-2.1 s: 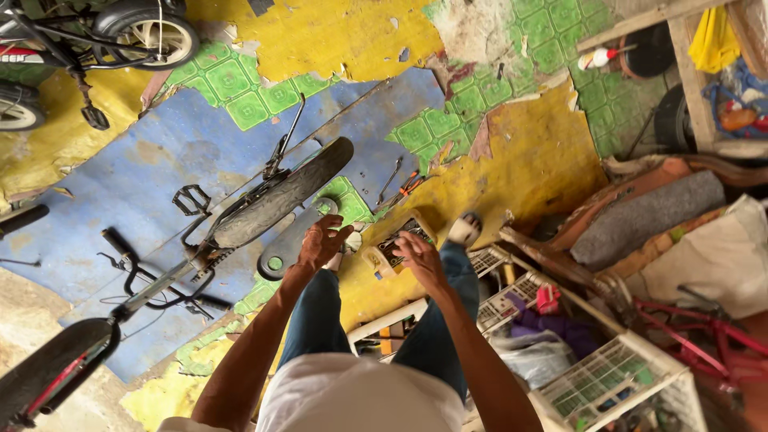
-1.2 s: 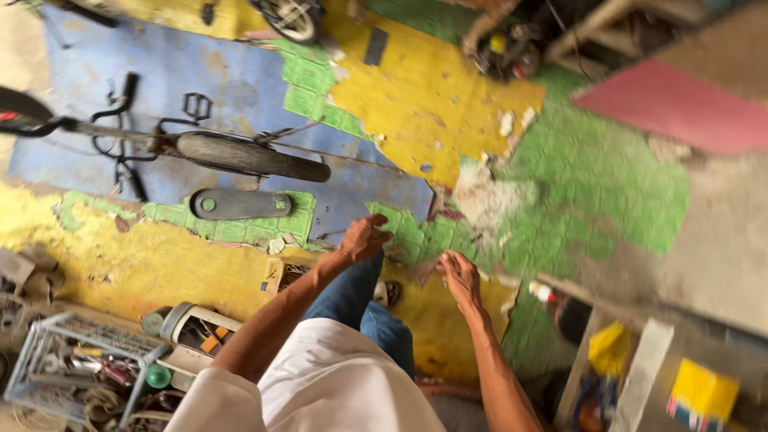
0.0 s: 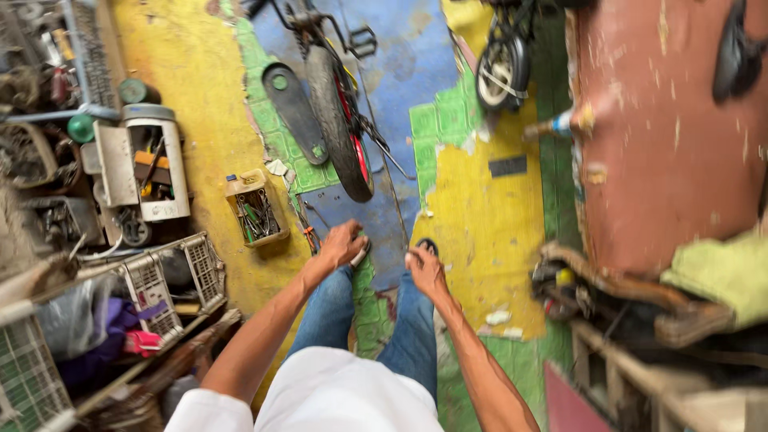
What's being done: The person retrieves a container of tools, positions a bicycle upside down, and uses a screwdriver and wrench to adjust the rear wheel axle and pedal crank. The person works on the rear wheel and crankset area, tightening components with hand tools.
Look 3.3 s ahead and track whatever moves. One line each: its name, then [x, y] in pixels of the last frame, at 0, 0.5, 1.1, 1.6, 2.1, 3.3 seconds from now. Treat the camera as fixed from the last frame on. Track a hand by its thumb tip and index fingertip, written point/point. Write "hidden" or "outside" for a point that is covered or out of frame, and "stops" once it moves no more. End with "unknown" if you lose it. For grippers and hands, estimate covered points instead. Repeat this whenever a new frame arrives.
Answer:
silver offset ring wrench: [316, 212] [316, 212] [316, 212] [316, 212] [316, 212] [346, 218]
left hand: [377, 229]/[370, 220] [379, 370]/[381, 365] [378, 395]/[373, 394] [356, 397]/[351, 395] [346, 233]/[340, 232] [308, 128]/[313, 124]
right hand: [396, 241]/[399, 232] [451, 335]/[430, 324] [432, 334]/[413, 328] [443, 360]/[430, 331] [378, 239]/[369, 227] [348, 220]/[350, 216]

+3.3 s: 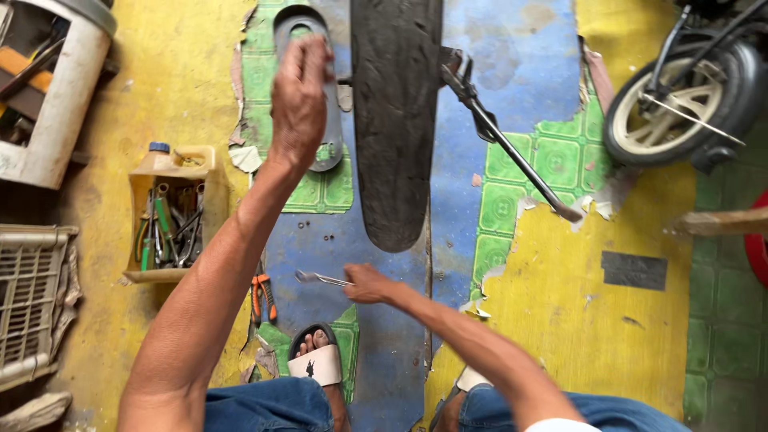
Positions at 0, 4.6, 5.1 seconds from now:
silver offset ring wrench: [335, 281] [456, 148] [460, 156]
right hand: [337, 285]/[342, 280] [459, 142]/[451, 130] [460, 149]/[452, 135]

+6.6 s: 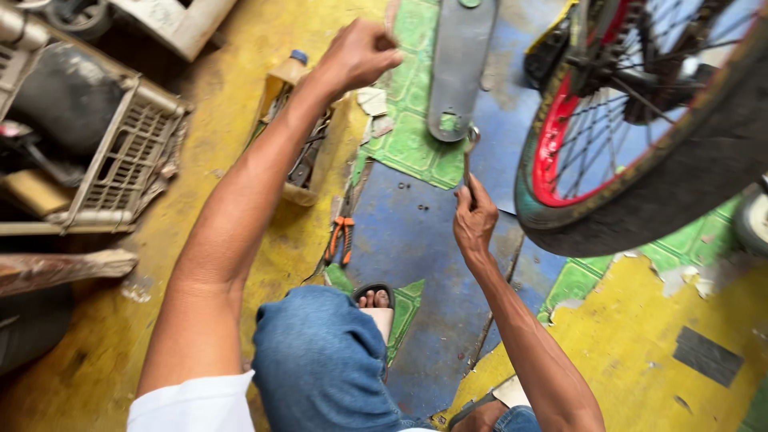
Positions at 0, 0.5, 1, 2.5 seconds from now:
silver offset ring wrench: [467, 170] [461, 192] [458, 215] [463, 237]
left hand: [397, 60]/[383, 61] [284, 117]/[292, 99] [307, 138]/[311, 134] [531, 50]/[510, 67]
right hand: [465, 187]/[468, 170] [460, 205]/[462, 191] [459, 224]/[460, 208] [465, 233]/[464, 230]

